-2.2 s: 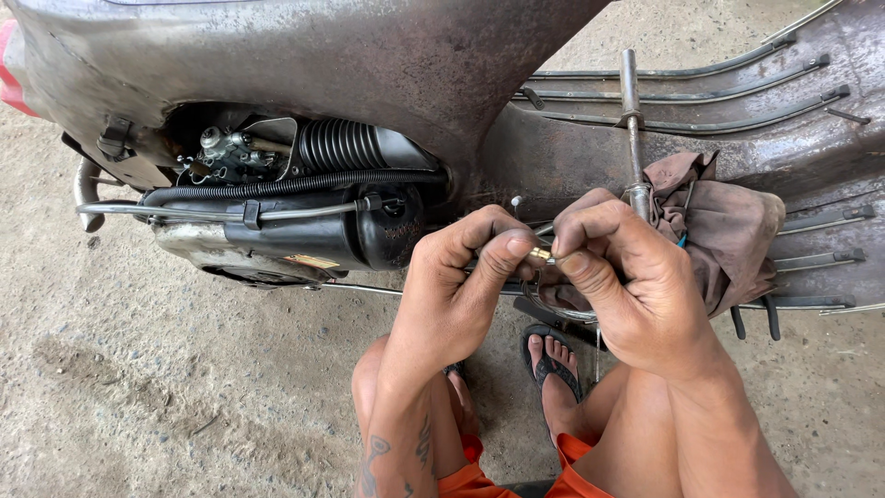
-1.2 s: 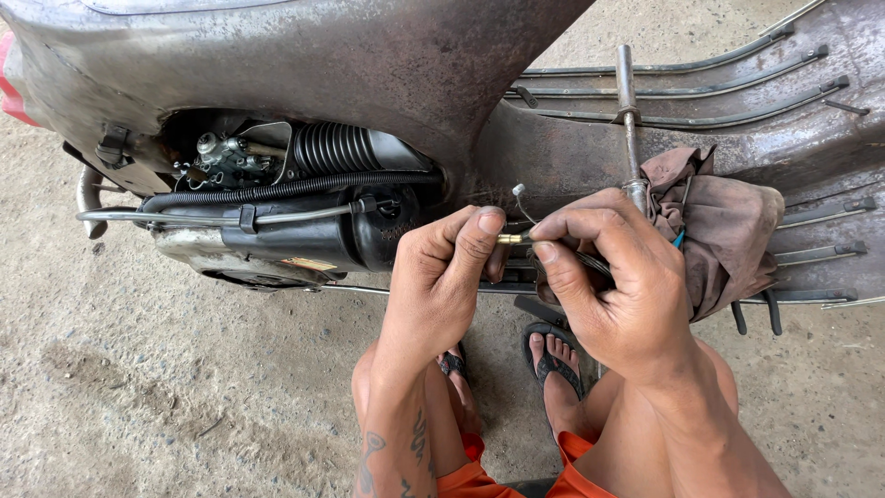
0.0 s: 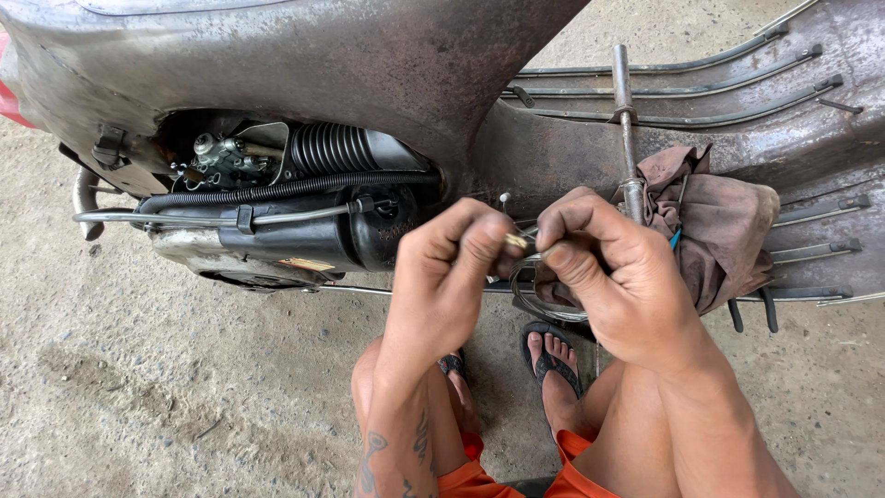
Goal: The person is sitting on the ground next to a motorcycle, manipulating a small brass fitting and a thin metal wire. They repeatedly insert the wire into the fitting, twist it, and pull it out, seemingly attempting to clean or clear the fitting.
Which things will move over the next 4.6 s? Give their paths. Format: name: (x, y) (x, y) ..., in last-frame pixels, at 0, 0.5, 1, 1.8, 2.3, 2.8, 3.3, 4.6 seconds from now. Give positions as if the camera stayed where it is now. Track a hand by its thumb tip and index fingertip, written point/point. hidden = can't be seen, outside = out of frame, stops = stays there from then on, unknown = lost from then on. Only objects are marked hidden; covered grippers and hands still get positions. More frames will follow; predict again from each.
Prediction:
small brass fitting (carburetor jet): (514, 241) (519, 226) (519, 228) (520, 230) (516, 229) (516, 230) (517, 230) (517, 219)
coiled steel cable with end nipple: (550, 274) (577, 258) stops
left hand: (508, 223)/(512, 255) (507, 213)/(508, 235) (509, 217)/(509, 235) (508, 219)/(509, 236) (504, 216)/(505, 234) (503, 217)/(504, 238) (504, 218)/(505, 240) (501, 212)/(506, 225)
right hand: (549, 246)/(543, 251) (547, 228)/(543, 227) (546, 234)/(541, 232) (545, 234)/(540, 232) (546, 234)/(542, 232) (548, 235)/(541, 235) (545, 232)/(541, 234) (547, 227)/(543, 226)

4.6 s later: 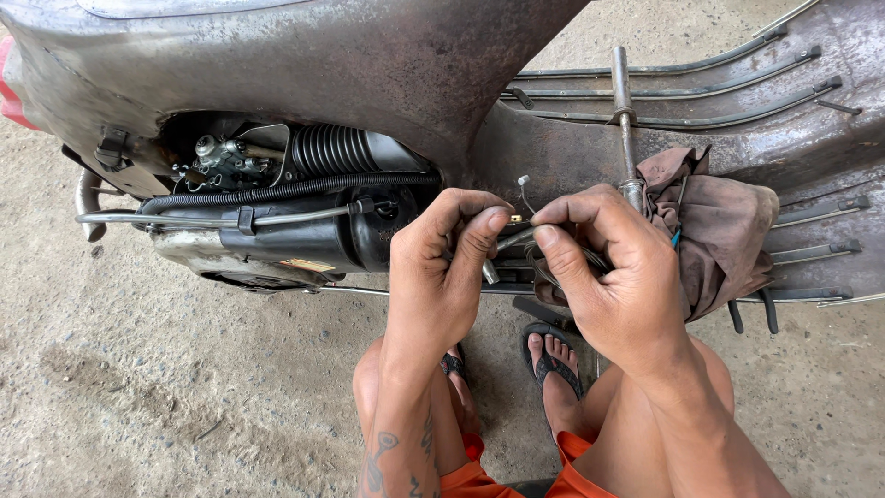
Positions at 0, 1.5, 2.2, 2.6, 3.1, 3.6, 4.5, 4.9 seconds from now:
small brass fitting (carburetor jet): (514, 219) (505, 214) (533, 219) (542, 217) (528, 205) (533, 207) (519, 203) (530, 207)
coiled steel cable with end nipple: (578, 256) (543, 271) (561, 263) (569, 257) (582, 247) (582, 250) (559, 257) (568, 260)
left hand: (499, 212)/(504, 224) (496, 206)/(508, 222) (515, 214)/(524, 221) (527, 228)/(544, 209) (524, 221)/(533, 211) (526, 223)/(534, 209) (509, 218)/(523, 222) (529, 226)/(532, 216)
right hand: (545, 227)/(541, 225) (555, 232)/(546, 234) (553, 218)/(548, 215) (560, 214)/(557, 208) (550, 213)/(552, 208) (555, 211)/(554, 210) (568, 223)/(562, 219) (556, 221)/(562, 215)

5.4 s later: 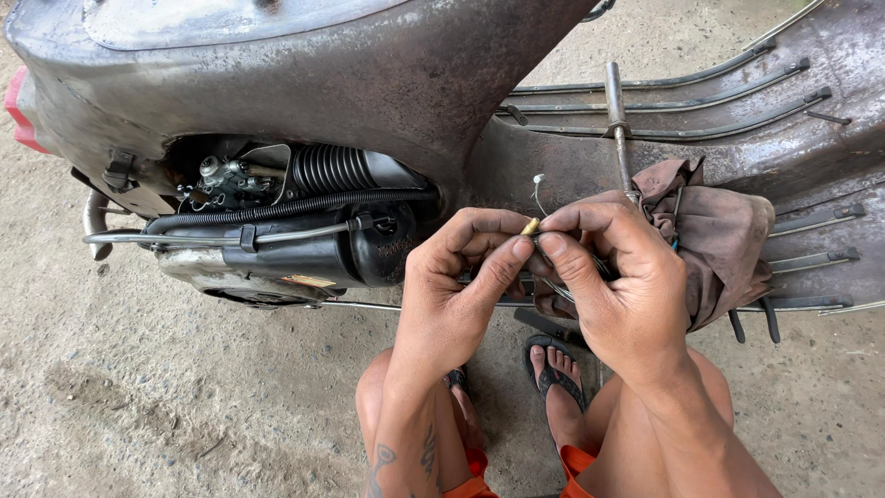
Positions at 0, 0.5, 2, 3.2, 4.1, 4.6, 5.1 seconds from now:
small brass fitting (carburetor jet): (531, 228) (534, 230) (529, 236) (522, 236) (505, 224) stops
coiled steel cable with end nipple: (567, 273) (565, 272) (561, 276) (553, 284) (560, 275) stops
left hand: (527, 244)/(531, 236) (530, 246)/(535, 239) (527, 243)/(526, 240) (515, 241)/(529, 224) (501, 234)/(509, 202) (498, 228)/(508, 216) (499, 230)/(510, 217)

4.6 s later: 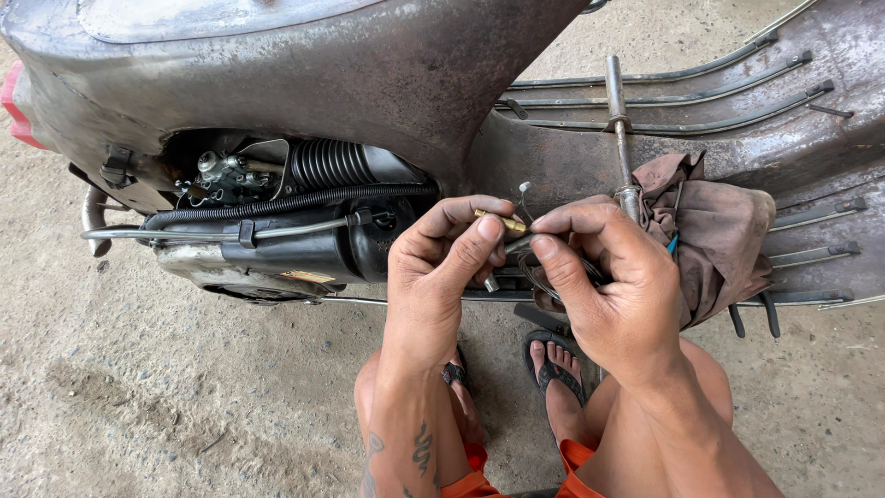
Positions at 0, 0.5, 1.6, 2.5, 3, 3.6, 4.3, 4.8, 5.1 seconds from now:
small brass fitting (carburetor jet): (502, 221) (502, 221) (520, 234) hidden hidden hidden hidden hidden (512, 237)
coiled steel cable with end nipple: (564, 271) (563, 271) (557, 273) (560, 268) (555, 250) (553, 243) (554, 244) (552, 248) (579, 243)
left hand: (495, 221)/(506, 209) (497, 223)/(507, 210) (516, 239)/(530, 218) (545, 241)/(552, 247) (524, 224)/(531, 234) (511, 220)/(521, 238) (508, 231)/(518, 204) (507, 231)/(525, 216) (497, 240)/(506, 206)
right hand: (542, 238)/(541, 229) (540, 238)/(540, 234) (573, 250)/(555, 223) (596, 231)/(590, 206) (538, 236)/(543, 230) (544, 234)/(541, 222) (550, 227)/(563, 229) (565, 219)/(566, 203) (571, 214)/(581, 206)

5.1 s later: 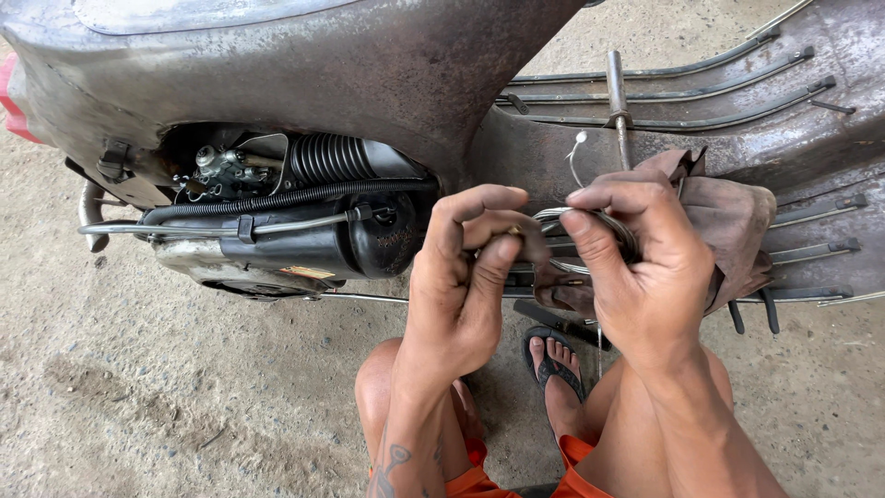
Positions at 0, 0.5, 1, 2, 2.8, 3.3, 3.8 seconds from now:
coiled steel cable with end nipple: (581, 238) (578, 245) (565, 245) (562, 244) (550, 253) (558, 258) (557, 259)
left hand: (499, 234)/(508, 200) (512, 243)/(523, 239) (496, 231)/(509, 221) (511, 235)/(525, 227) (516, 225)/(505, 235) (520, 241)/(531, 222) (512, 237)/(533, 224)
right hand: (573, 208)/(584, 200) (578, 220)/(577, 214) (559, 227)/(556, 217) (573, 237)/(565, 223) (541, 242)/(535, 225) (539, 241)/(544, 229) (543, 236)/(555, 233)

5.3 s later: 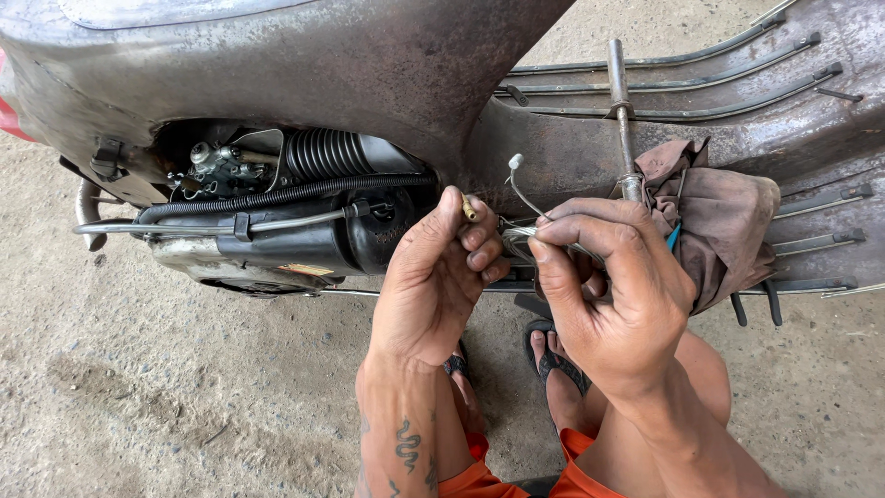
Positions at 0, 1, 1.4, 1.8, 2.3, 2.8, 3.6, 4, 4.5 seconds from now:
small brass fitting (carburetor jet): (467, 209) (470, 210) (476, 209) (485, 194) (507, 210) (511, 212) (508, 230) (508, 230) (493, 219)
coiled steel cable with end nipple: (546, 243) (557, 236) (556, 235) (570, 234) (566, 238) (563, 239) (553, 259) (560, 256) (549, 255)
left hand: (452, 193)/(480, 218) (455, 195)/(486, 222) (461, 198)/(497, 218) (481, 208)/(487, 182) (494, 212)/(508, 190) (495, 211)/(512, 190) (511, 240)/(514, 221) (507, 233)/(510, 223) (491, 212)/(488, 222)
right hand: (545, 235)/(551, 232) (551, 242)/(529, 225) (550, 244)/(529, 225) (561, 224)/(543, 210) (568, 217)/(545, 204) (564, 214)/(544, 201) (554, 223)/(553, 226) (550, 222)/(548, 224) (539, 220)/(536, 223)

